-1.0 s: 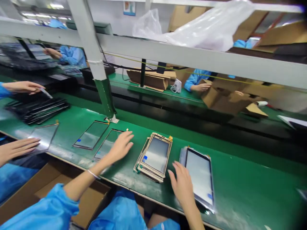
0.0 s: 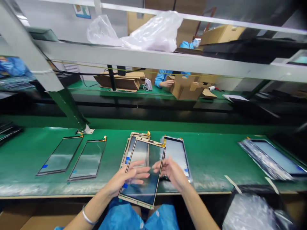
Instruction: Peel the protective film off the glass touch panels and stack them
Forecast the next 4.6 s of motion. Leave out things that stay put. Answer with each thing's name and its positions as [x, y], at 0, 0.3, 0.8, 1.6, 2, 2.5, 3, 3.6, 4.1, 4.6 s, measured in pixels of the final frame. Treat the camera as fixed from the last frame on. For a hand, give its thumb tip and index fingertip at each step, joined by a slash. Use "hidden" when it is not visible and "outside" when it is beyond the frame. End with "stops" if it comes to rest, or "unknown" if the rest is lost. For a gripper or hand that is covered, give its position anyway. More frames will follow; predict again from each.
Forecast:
glass touch panel: [143, 172] [148, 180] [147, 196] [141, 197] [146, 196] [151, 198] [158, 163] [157, 167] [150, 164] [160, 180]
tan adhesive backing strip: [150, 141] [161, 152] [170, 176] [186, 188] hidden hidden hidden hidden hidden hidden
left hand: [137, 169]/[143, 162] [143, 178]/[149, 173] [145, 194]/[151, 191] [138, 183]/[145, 183] [147, 195]/[154, 194] [152, 197]/[160, 197] [154, 162]/[154, 152] [151, 168]/[154, 156] [144, 167]/[148, 156] [148, 171]/[159, 168]
right hand: [165, 156]/[158, 167] [172, 154]/[170, 165] [166, 166]/[163, 166] [211, 187]/[214, 195] [175, 176]/[171, 171] [175, 179]/[173, 184] outside [178, 197]/[176, 202] [173, 190]/[171, 193] [191, 147]/[192, 154]

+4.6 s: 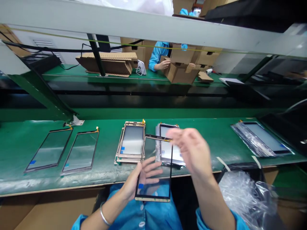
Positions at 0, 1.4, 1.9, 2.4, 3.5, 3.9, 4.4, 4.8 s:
glass touch panel: [155, 169] [125, 152] outside [2, 155] [2, 155] [2, 155] hidden hidden
glass touch panel: [132, 140] [132, 140] [132, 140] [132, 140] [139, 160] [141, 167] [135, 186] [133, 189]
tan adhesive backing strip: hidden hidden hidden hidden [148, 131] [153, 137] [159, 164] [160, 168]
left hand: [142, 161]/[155, 157] [120, 153]/[120, 142] outside [65, 134]/[65, 129] [130, 161]/[136, 153] [134, 167]/[141, 159] [140, 178]/[146, 174] [141, 180]/[147, 178]

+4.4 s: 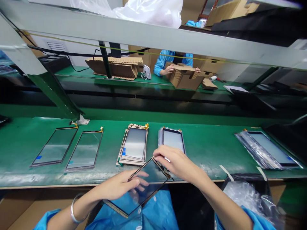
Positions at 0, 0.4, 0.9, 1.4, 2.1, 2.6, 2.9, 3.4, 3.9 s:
glass touch panel: [137, 187] [136, 190] [131, 188] [132, 189] [143, 190] [143, 152] [152, 156] [147, 155] [145, 154]
tan adhesive backing strip: [162, 167] [163, 171] [202, 163] hidden hidden hidden hidden hidden hidden
left hand: [143, 180]/[148, 177] [144, 182]/[149, 180] [134, 170]/[142, 169] [141, 186]/[148, 185] [153, 185]/[158, 183] [140, 153]/[142, 141] [147, 152]/[149, 142] [142, 160]/[145, 143] [139, 160]/[142, 145]
right hand: [157, 157]/[154, 158] [158, 159]/[157, 163] [217, 164]/[219, 166] [161, 168]/[161, 172] [170, 174]/[168, 176] outside [202, 195]/[197, 192] [169, 181]/[167, 180] [168, 176]/[165, 179]

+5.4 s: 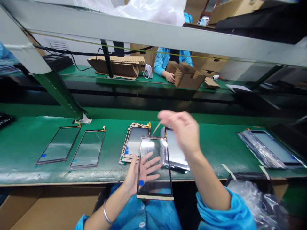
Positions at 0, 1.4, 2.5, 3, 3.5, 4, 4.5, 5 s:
glass touch panel: [154, 168] [153, 154] [132, 149] [19, 150] [23, 141] stops
glass touch panel: [136, 142] [136, 142] [136, 142] [136, 142] [136, 142] [137, 144] [142, 156] [143, 178]
left hand: [138, 153]/[153, 153] [152, 158]/[151, 144] [124, 149]/[121, 139] [14, 147]/[11, 145] [79, 131]/[81, 126] [134, 131]/[134, 125] [137, 152]/[139, 143] [141, 169]/[145, 163]
right hand: [180, 121]/[180, 125] [191, 187]/[190, 185] unknown

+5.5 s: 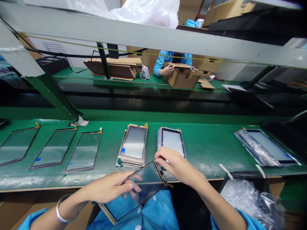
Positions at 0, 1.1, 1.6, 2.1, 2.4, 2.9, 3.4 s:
glass touch panel: [133, 192] [133, 194] [138, 167] [146, 146] [143, 151] [140, 150] [142, 159]
tan adhesive backing strip: hidden [143, 170] [198, 192] hidden hidden hidden hidden
left hand: [136, 184]/[142, 181] [139, 185]/[143, 186] [138, 157]/[142, 154] [139, 145]/[141, 138] [135, 152]/[139, 141] [132, 154]/[136, 142] [135, 160]/[138, 148]
right hand: [158, 158]/[157, 163] [160, 165]/[159, 167] [213, 204]/[212, 207] unknown

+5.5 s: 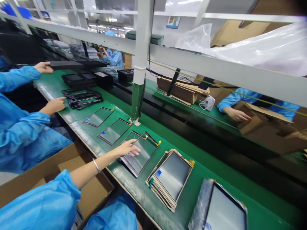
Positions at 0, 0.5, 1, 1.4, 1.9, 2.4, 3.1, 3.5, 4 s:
glass touch panel: [141, 154] [144, 153] [138, 143] [134, 150] [147, 160] [152, 160] stops
film-covered black touch panel: [225, 214] [225, 214] [225, 214] [225, 214] [225, 214] [225, 214] [230, 223] [235, 227] outside
left hand: [139, 148]/[138, 141] [146, 151]/[144, 141] [138, 142]/[136, 132] [133, 146]/[132, 135] [146, 154]/[147, 147] [151, 166]/[153, 154] [213, 219]/[214, 202] [227, 220]/[221, 205] outside

